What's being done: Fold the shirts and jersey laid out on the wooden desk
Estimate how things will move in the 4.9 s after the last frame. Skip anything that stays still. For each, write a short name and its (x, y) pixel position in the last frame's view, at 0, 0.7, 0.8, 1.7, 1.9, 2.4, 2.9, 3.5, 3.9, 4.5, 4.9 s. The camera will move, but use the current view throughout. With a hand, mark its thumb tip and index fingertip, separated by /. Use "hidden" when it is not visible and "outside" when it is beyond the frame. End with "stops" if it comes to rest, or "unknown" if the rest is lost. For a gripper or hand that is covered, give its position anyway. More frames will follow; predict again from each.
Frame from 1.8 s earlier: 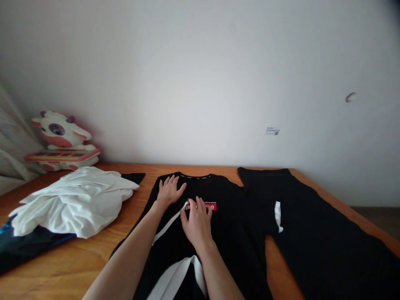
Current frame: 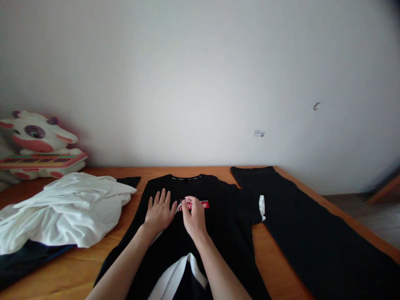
left hand: (175, 203)/(170, 193) (184, 206)/(181, 194) (188, 204)/(188, 194) (213, 213)/(214, 206) (209, 206)/(211, 201) (218, 217)/(218, 210) (219, 217)/(218, 208) (214, 217)/(207, 206) (214, 217)/(209, 212) (209, 217)/(209, 214) (214, 210)/(215, 205)
right hand: (185, 201)/(185, 199) (264, 204)/(267, 208) (257, 206)/(262, 214) (236, 225)/(237, 216) (241, 224)/(240, 217) (250, 226)/(248, 224) (241, 214)/(240, 214) (220, 198)/(213, 192) (218, 192)/(211, 183) (222, 187)/(220, 185) (227, 232)/(226, 210)

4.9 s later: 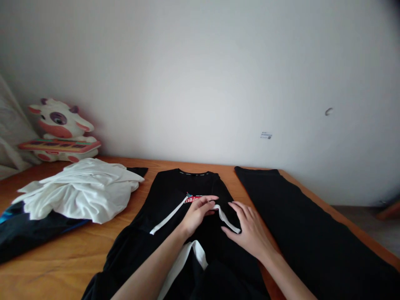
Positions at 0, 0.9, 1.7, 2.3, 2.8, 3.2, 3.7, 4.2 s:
left hand: (217, 203)/(218, 199) (213, 217)/(213, 206) (218, 220)/(215, 205) (221, 225)/(215, 204) (219, 223)/(214, 205) (195, 230)/(196, 220) (177, 216)/(172, 204) (187, 200)/(179, 189)
right hand: (228, 226)/(228, 205) (266, 205)/(264, 199) (250, 187)/(252, 188) (225, 185)/(231, 179) (230, 224)/(233, 210) (229, 223)/(234, 209) (240, 234)/(243, 225) (253, 227)/(255, 236)

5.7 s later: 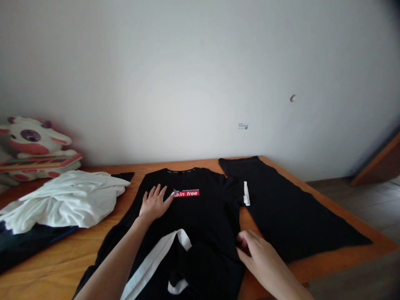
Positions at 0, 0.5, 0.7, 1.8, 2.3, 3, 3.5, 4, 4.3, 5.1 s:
right hand: (240, 246)/(236, 244) (251, 251)/(256, 261) (254, 251)/(263, 261) (210, 182)/(217, 177) (234, 179)/(241, 177) (215, 200)/(216, 182) (235, 207)/(228, 204) (220, 208)/(215, 198) (217, 203)/(218, 207) (208, 196)/(210, 201)

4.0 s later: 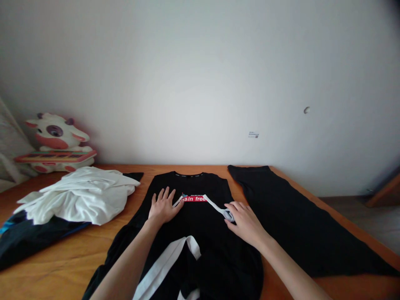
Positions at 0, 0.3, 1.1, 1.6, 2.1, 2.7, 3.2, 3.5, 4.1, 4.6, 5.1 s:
left hand: (182, 201)/(174, 191) (183, 201)/(174, 191) (201, 189)/(198, 190) (206, 192)/(206, 193) (205, 193)/(201, 192) (213, 199)/(214, 197) (231, 216)/(223, 197) (230, 215)/(217, 194) (172, 195)/(173, 188) (169, 200)/(168, 192) (171, 191)/(168, 184)
right hand: (231, 217)/(225, 207) (228, 212)/(229, 217) (218, 203)/(220, 209) (224, 199)/(223, 204) (225, 203)/(227, 208) (228, 202)/(227, 211) (217, 191)/(215, 185) (213, 190)/(214, 185) (212, 191)/(215, 186) (206, 201)/(211, 193) (204, 192)/(208, 184)

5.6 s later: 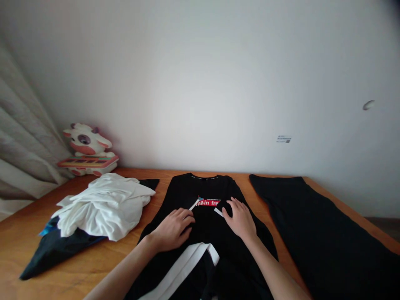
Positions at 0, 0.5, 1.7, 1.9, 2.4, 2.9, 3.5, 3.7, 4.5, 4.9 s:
black T-shirt with white trim and red logo: (203, 232) (203, 232) (202, 256) (202, 262) (204, 267) (206, 272) (203, 237) (203, 238) (203, 286) (203, 279)
left hand: (189, 229)/(196, 226) outside/(153, 290) unknown
right hand: (225, 208)/(227, 202) (226, 230)/(226, 234) unknown

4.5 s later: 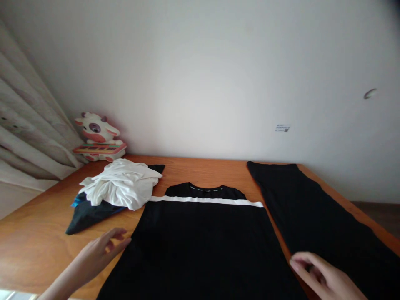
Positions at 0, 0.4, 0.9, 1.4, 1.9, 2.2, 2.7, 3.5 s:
black T-shirt with white trim and red logo: (203, 242) (203, 239) (203, 234) (203, 230) stops
left hand: (130, 241)/(127, 236) (154, 209)/(166, 198) (154, 204)/(155, 201) (162, 177)/(160, 171) (179, 199)/(176, 189) (189, 197)/(188, 186) (196, 196)/(193, 186) (171, 192)/(174, 191)
right hand: (287, 256)/(287, 254) (260, 212)/(260, 200) (267, 209)/(266, 207) (255, 188)/(258, 182) (257, 198)/(257, 200) (235, 191)/(235, 186) (213, 197)/(217, 188) (240, 194)/(244, 189)

